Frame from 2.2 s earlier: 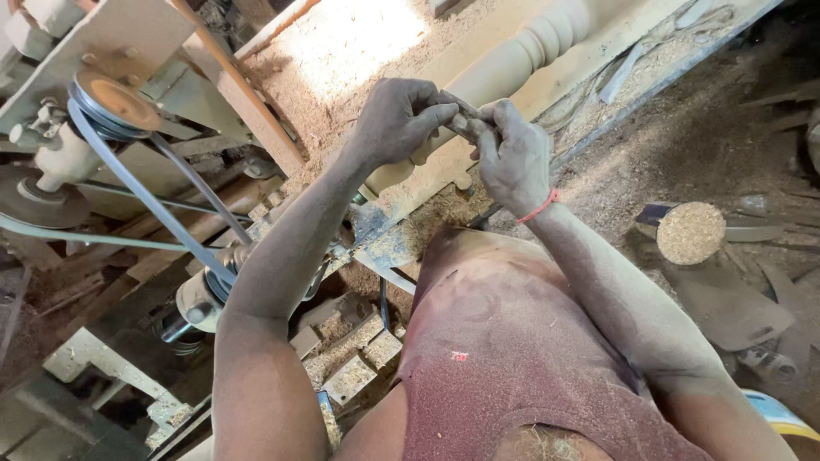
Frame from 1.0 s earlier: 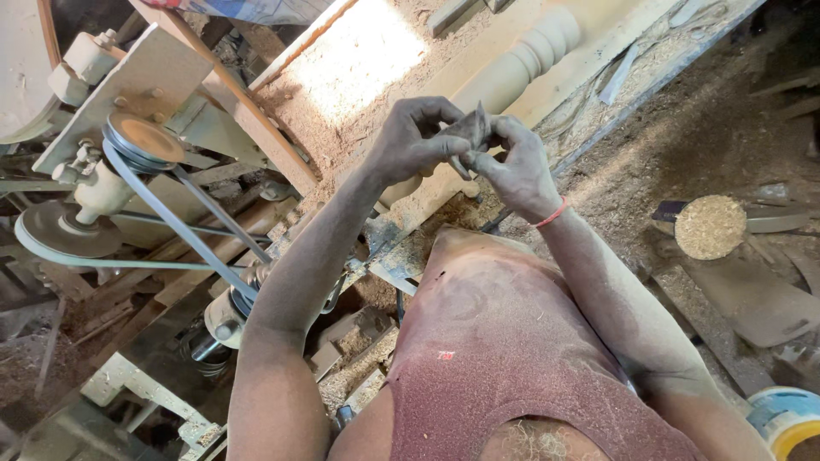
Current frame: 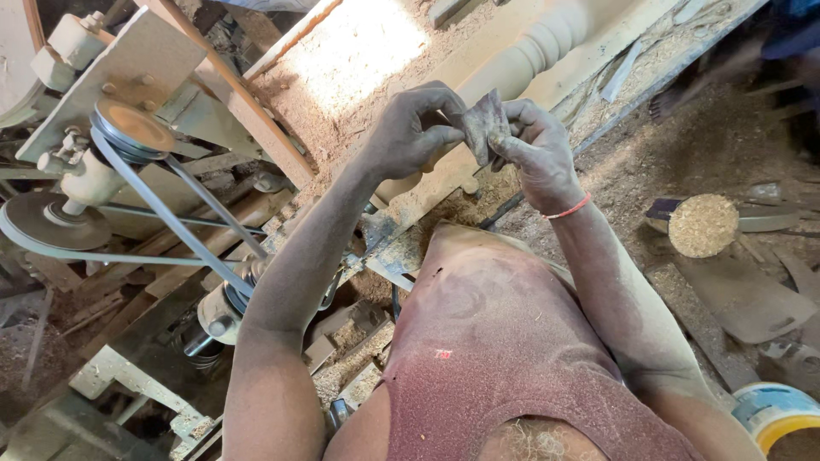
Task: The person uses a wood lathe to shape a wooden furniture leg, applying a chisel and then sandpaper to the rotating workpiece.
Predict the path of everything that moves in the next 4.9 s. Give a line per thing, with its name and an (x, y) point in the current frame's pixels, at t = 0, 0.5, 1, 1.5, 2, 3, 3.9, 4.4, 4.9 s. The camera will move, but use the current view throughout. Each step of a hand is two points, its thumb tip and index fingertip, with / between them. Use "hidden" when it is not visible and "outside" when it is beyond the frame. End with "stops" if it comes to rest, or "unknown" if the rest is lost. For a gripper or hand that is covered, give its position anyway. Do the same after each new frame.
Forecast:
folded piece of sandpaper: (483, 128) (475, 125) (470, 117) (452, 114) (441, 118) (443, 130) (429, 114) (424, 114) (419, 114)
left hand: (458, 133)/(461, 127) (465, 137)/(457, 116) (449, 123)/(463, 92) (436, 102)/(444, 94) (437, 109)/(432, 104) (429, 112)/(420, 108) (419, 111)/(419, 111) (413, 106)/(414, 110) (414, 105)/(411, 112)
right hand: (495, 133)/(491, 113) (478, 138)/(491, 111) (479, 127)/(478, 123) (455, 142)/(445, 113) (456, 159)/(434, 125) (490, 139)/(496, 73) (446, 159)/(422, 127) (447, 159)/(415, 128) (447, 148)/(411, 125)

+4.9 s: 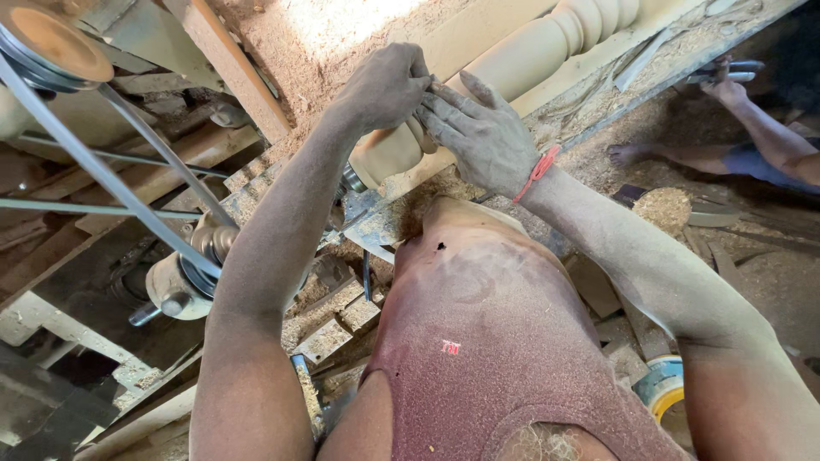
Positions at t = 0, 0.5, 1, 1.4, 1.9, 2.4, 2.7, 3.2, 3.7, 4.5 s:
folded piece of sandpaper: (429, 92) (430, 93) (431, 89) (433, 86) (433, 84) (437, 83) (440, 82) (444, 72) (450, 67) (434, 97)
left hand: (424, 81)/(418, 88) (418, 83)/(417, 87) (414, 85)/(418, 83) (415, 88)/(418, 75) (420, 87)/(421, 77) (421, 87)/(425, 74) (428, 82)/(429, 74) (438, 70)/(439, 68) (438, 69)/(447, 67) (438, 109)/(442, 60)
right hand: (456, 137)/(420, 105) (460, 142)/(419, 108) (445, 139)/(423, 105) (443, 141)/(424, 98) (449, 136)/(426, 104) (446, 136)/(431, 101) (451, 129)/(438, 100) (469, 126)/(441, 91) (477, 123)/(450, 76) (435, 149)/(411, 116)

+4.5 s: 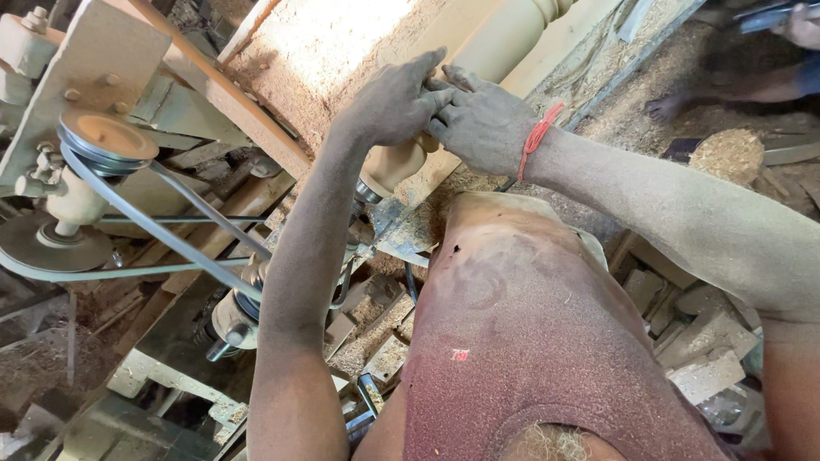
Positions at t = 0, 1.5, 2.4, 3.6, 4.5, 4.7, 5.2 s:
folded piece of sandpaper: (438, 85) (445, 69) (449, 59) (432, 90) (441, 84) (439, 76) (442, 68)
left hand: (444, 95)/(439, 46) (450, 74)/(451, 20) (450, 73)/(443, 14) (436, 97)/(442, 27) (446, 90)/(447, 26) (446, 87)/(451, 18) (448, 80)/(449, 7)
right hand: (451, 135)/(420, 108) (462, 123)/(453, 102) (478, 110)/(460, 83) (462, 137)/(436, 125) (450, 131)/(443, 112) (450, 123)/(431, 102) (461, 113)/(445, 93)

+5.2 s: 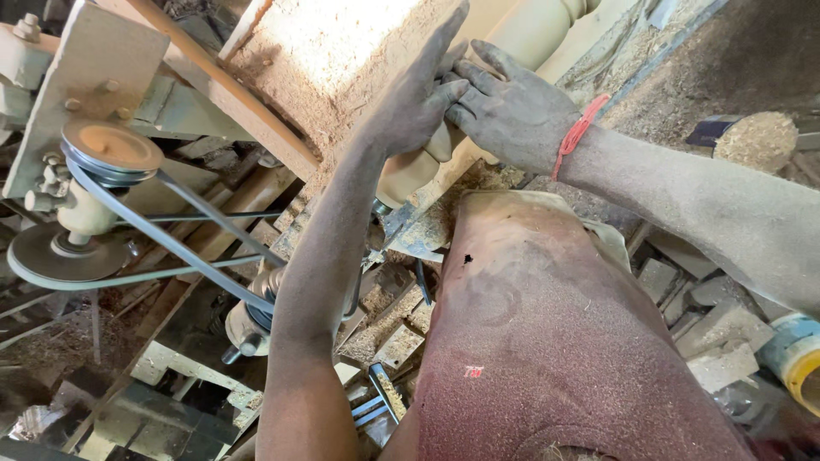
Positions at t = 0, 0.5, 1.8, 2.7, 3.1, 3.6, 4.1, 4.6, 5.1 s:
folded piece of sandpaper: (452, 73) (452, 69) (450, 90) (442, 92) (450, 96) (472, 76) (481, 66) (513, 106) (514, 133)
left hand: (459, 84)/(458, 6) (462, 86)/(467, 4) (445, 93)/(443, 30) (448, 97)/(444, 31) (460, 113)/(451, 11) (480, 93)/(452, 13) (466, 72)/outside (480, 106)/(487, 99) (482, 113)/(493, 97)
right hand: (474, 121)/(456, 100) (486, 113)/(464, 81) (465, 139)/(440, 108) (462, 135)/(440, 109) (480, 129)/(464, 100) (516, 112)/(474, 66) (516, 63)/(490, 53) (538, 92)/(517, 94) (570, 152)/(537, 111)

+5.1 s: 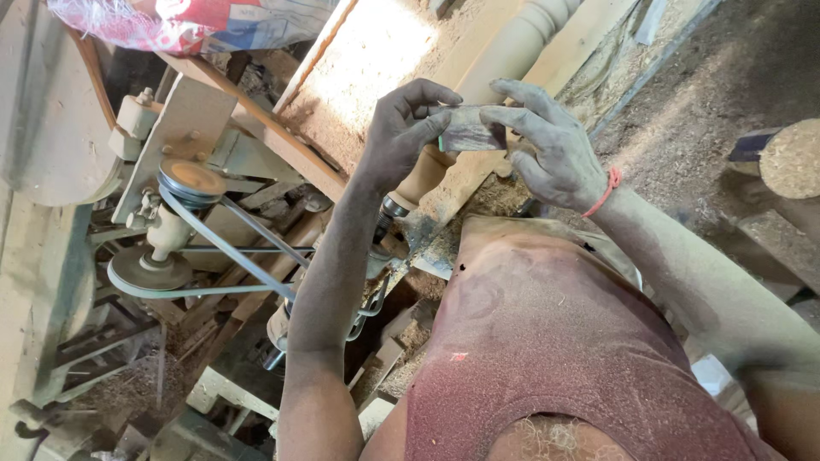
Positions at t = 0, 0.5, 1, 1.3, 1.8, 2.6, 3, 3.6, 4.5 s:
folded piece of sandpaper: (471, 129) (452, 102) (434, 125) (426, 128) (431, 123) (434, 123) (441, 120) (441, 119) (426, 110)
left hand: (445, 114)/(453, 101) (439, 125)/(432, 103) (422, 126)/(419, 122) (424, 129)/(411, 123) (424, 129)/(414, 115) (423, 127)/(417, 117) (434, 126)/(422, 118) (435, 126)/(425, 120) (430, 122)/(409, 105)
right hand: (522, 145)/(485, 107) (469, 104)/(466, 109) (437, 142)/(445, 134) (434, 145)/(431, 129) (435, 138)/(428, 120) (429, 140)/(428, 123) (437, 138)/(439, 123) (436, 137)/(435, 123) (413, 122)/(423, 123)

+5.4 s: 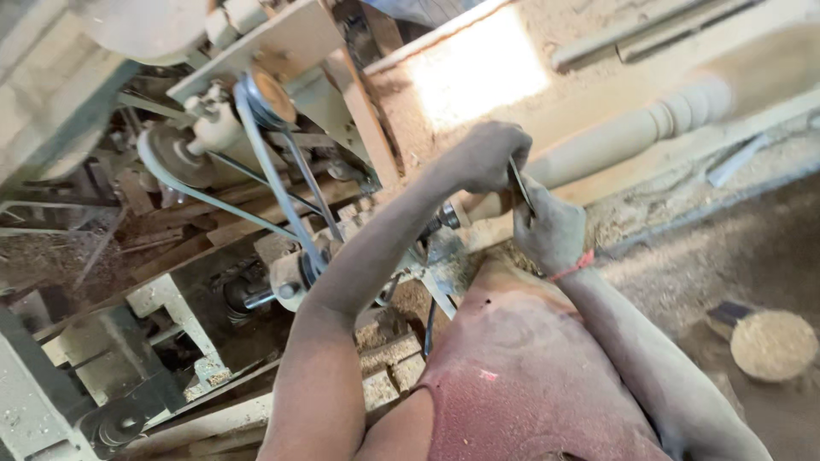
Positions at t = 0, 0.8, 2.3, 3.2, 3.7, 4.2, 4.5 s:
left hand: (511, 174)/(512, 164) (511, 188)/(513, 177) (518, 195)/(515, 181) (526, 199)/(514, 184) stops
right hand: (521, 200)/(517, 174) (523, 205)/(512, 183) (526, 203)/(520, 185) (525, 204)/(528, 196) (527, 203)/(527, 196) (529, 201)/(527, 190) (534, 199)/(530, 189)

